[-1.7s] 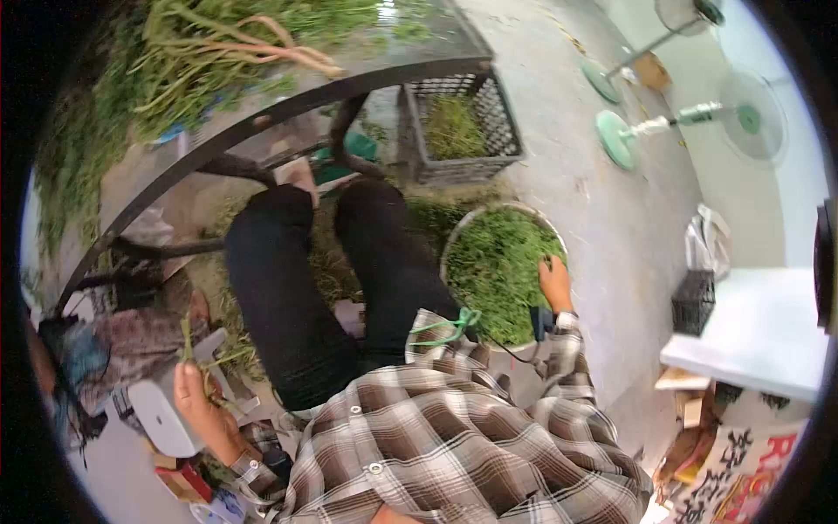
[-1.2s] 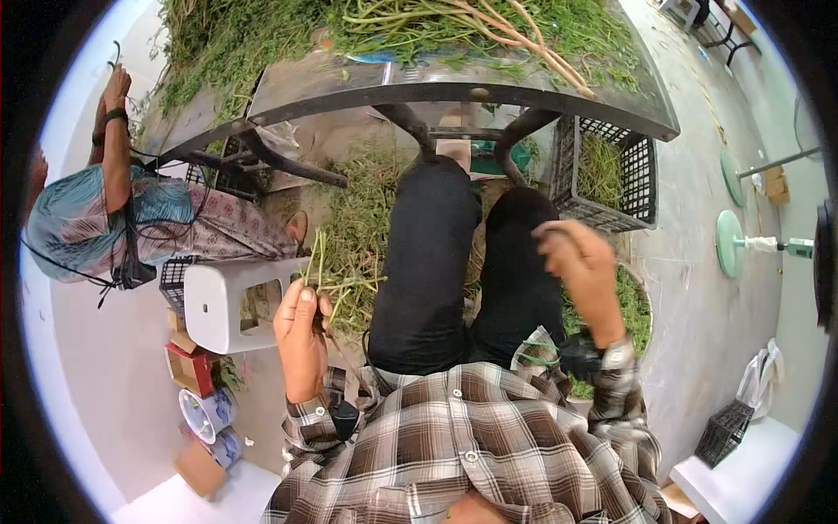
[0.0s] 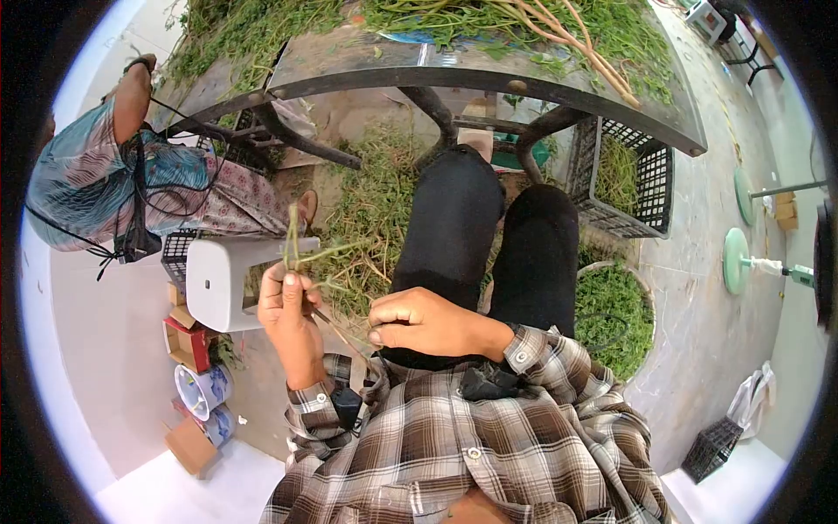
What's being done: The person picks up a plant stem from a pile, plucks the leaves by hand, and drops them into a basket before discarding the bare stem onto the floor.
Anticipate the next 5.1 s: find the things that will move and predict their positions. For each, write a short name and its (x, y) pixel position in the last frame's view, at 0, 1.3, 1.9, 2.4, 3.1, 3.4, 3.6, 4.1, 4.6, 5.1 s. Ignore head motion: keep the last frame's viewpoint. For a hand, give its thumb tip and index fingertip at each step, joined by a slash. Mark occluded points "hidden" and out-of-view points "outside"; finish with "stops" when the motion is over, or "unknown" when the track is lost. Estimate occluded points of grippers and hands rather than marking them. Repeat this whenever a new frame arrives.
thin bare branched stem: (296, 262) (353, 256) (354, 266) (344, 271) (353, 272) (337, 267) (343, 267) (356, 274) (360, 278) (272, 260)
short green stem pieces: hidden hidden hidden hidden hidden hidden (383, 295) (393, 296) (401, 302) (411, 286)
left hand: (293, 273)/(294, 267) (339, 260)/(342, 257) (346, 265)/(350, 267) (338, 268)/(342, 266) (346, 279)/(348, 271) (332, 271)/(333, 264) (333, 280)/(332, 275) (348, 290)/(346, 282) (360, 291)/(357, 285) (259, 252)/(263, 242)
right hand: (376, 342)/(382, 336) (390, 264)/(376, 250) (383, 269)/(370, 271) (370, 279)/(364, 281) (366, 295)/(364, 284) (349, 298)/(350, 299) (371, 254)/(366, 274) (370, 246)/(369, 266) (372, 256)/(375, 269) (380, 236)/(373, 256)

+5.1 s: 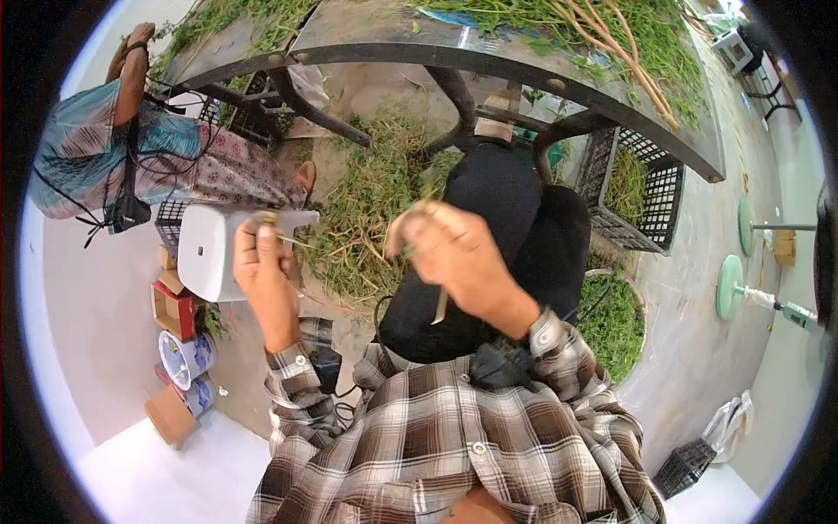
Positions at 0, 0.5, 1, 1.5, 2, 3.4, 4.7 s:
thin bare branched stem: (278, 236) (220, 253) (269, 261) (287, 260) hidden hidden hidden
short green stem pieces: (435, 282) (455, 198) (476, 205) (469, 202) (459, 203) hidden hidden
left hand: (264, 226)/(269, 215) (192, 238)/(195, 226) (254, 251)/(256, 244) (287, 255)/(288, 253) (298, 272)/(301, 272) (315, 264)/(317, 260) (577, 129)/(590, 132)
right hand: (407, 225)/(395, 245) (450, 195)/(431, 217) (471, 209)/(458, 220) (461, 210)/(451, 224) (453, 212)/(441, 226) (467, 225)/(455, 236) (747, 212)/(737, 202)

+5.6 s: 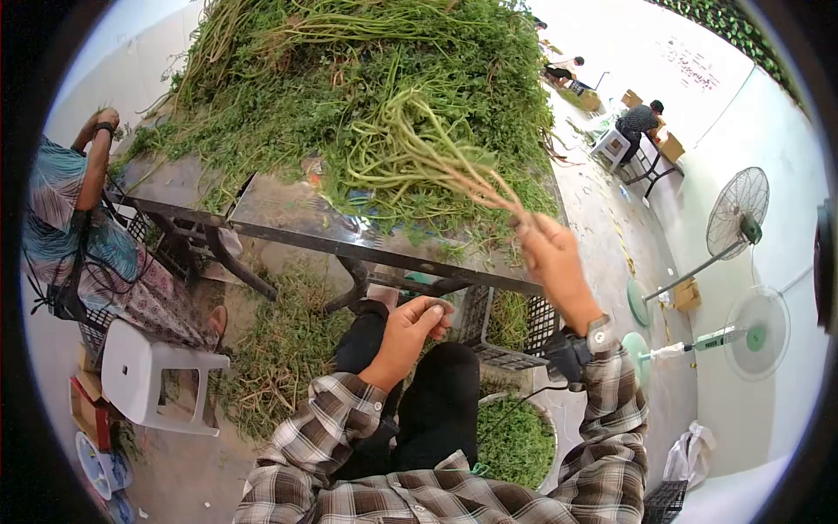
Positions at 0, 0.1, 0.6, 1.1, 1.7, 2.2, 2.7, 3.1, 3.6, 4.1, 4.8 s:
large branching green plant with pinkish base: (435, 160) (451, 158) (420, 187) (424, 194) (402, 189) (396, 186) (400, 204) stops
long curved leafy green stem: hidden hidden hidden hidden (502, 157) (703, 187) (646, 219) (308, 336) (237, 373) (223, 372) (243, 385)
left hand: (439, 307)/(450, 311) (438, 307)/(451, 311) (444, 230)/(454, 227) (451, 228)/(451, 232) (417, 210)/(427, 226) (412, 214)/(420, 228) (324, 299)/(339, 288) (263, 399)/(319, 382) (234, 383)/(254, 378) (216, 384)/(224, 398) (244, 400)/(255, 405)
right hand: (520, 230)/(510, 235) (541, 220)/(528, 220) (474, 307)/(467, 293) (498, 207)/(491, 200) (530, 183)/(524, 214) (738, 210)/(722, 232) (693, 234)/(662, 261) (344, 379)/(365, 378) (287, 444)/(286, 433) (288, 399)/(282, 397) (279, 414)/(263, 391)

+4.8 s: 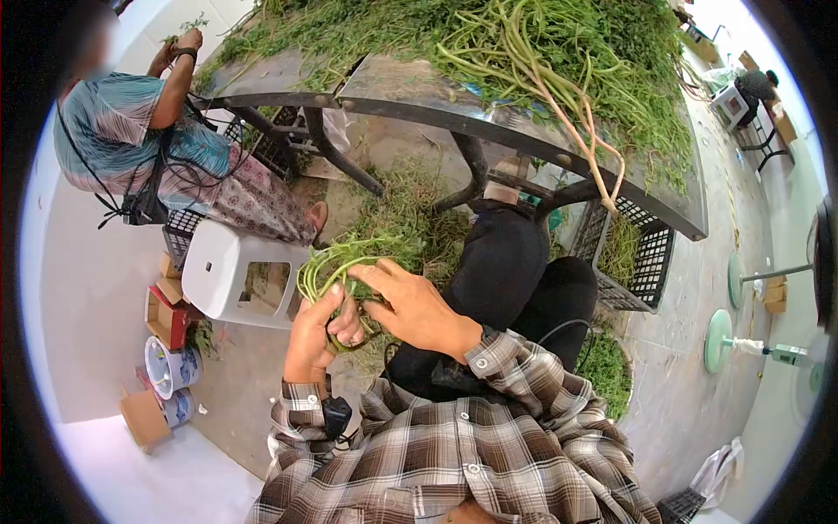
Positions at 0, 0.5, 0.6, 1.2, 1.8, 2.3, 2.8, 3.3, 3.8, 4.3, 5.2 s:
long curved leafy green stem: (335, 265) (330, 262) (334, 262) (355, 271) (358, 271) (358, 272) (360, 272) (364, 272) stops
left hand: (334, 283)/(345, 290) (322, 277)/(328, 299) (327, 282)/(334, 296) (357, 293)/(363, 306) (361, 295)/(365, 301) (364, 295)/(360, 292) (366, 296)/(363, 292) (370, 295)/(371, 292) (372, 294)/(372, 291) (372, 294)/(373, 293) (371, 300)/(369, 299)
right hand: (372, 302)/(358, 272) (378, 284)/(374, 267) (387, 273)/(379, 248) (381, 281)/(375, 269) (387, 287)/(379, 284) (385, 291)/(378, 286) (384, 290)/(381, 287) (384, 293)/(383, 290) (385, 292)/(385, 289) (385, 292)/(381, 285) (384, 297)/(388, 294)

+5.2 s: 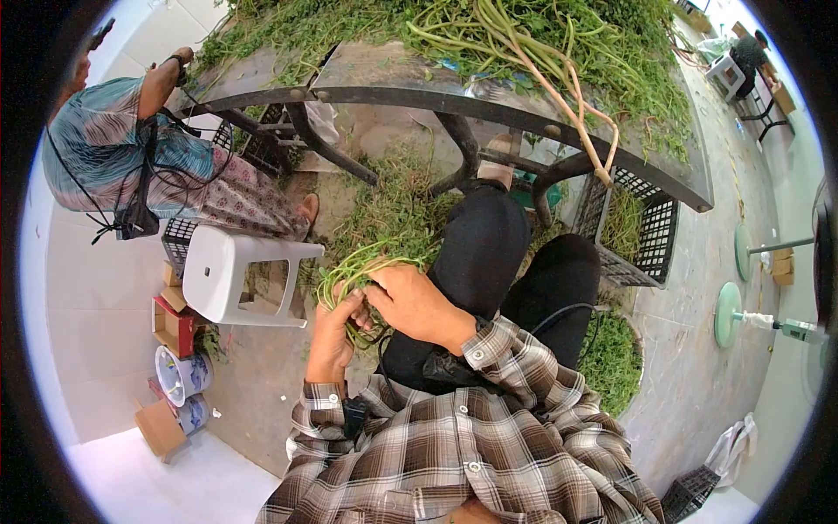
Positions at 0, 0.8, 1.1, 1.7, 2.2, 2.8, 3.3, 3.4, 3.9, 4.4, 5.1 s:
left hand: (358, 292)/(357, 292) (358, 289)/(359, 290) (361, 289)/(360, 292) (362, 288)/(363, 291) (362, 288)/(362, 291) (325, 279)/(334, 294) (318, 265)/(342, 291) (326, 266)/(347, 292) (342, 276)/(355, 298) (313, 258)/(321, 276) (306, 265)/(320, 280)
right hand: (369, 288)/(375, 285) (370, 285)/(375, 283) (369, 286)/(377, 284) (370, 287)/(379, 287) (369, 286)/(377, 286) (369, 281)/(373, 280) (367, 275)/(361, 254) (369, 272)/(361, 245) (368, 283)/(367, 276) (354, 291)/(360, 291) (359, 278)/(365, 289)

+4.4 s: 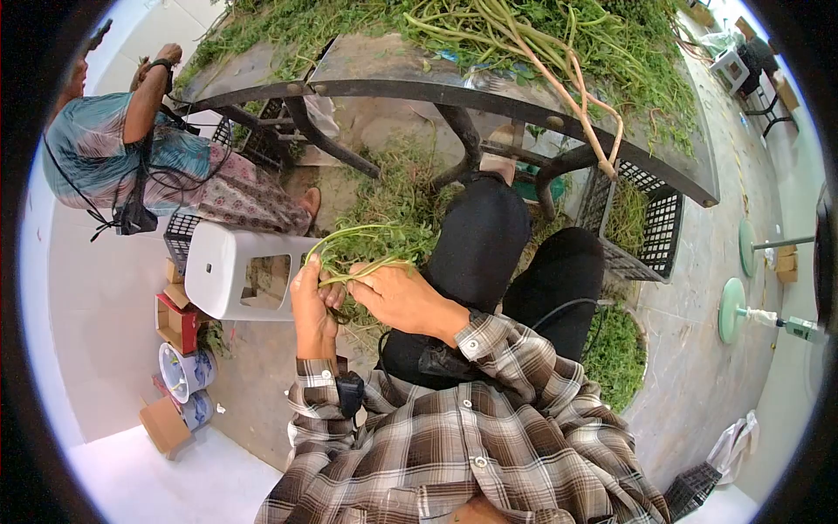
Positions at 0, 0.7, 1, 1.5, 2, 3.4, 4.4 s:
long curved leafy green stem: (343, 255) (335, 261) (338, 271) (340, 271) (338, 270) (336, 271) (327, 277)
left hand: (311, 254)/(319, 272) (305, 261)/(319, 276) (318, 267)/(333, 279) (351, 288)/(350, 284) (354, 298)/(347, 280) (344, 285)/(343, 279) (339, 309)/(336, 282)
right hand: (352, 288)/(359, 288) (358, 274)/(364, 285) (356, 298)/(368, 294) (365, 308)/(370, 302) (364, 308)/(361, 289) (360, 304)/(367, 298) (361, 301)/(364, 296)

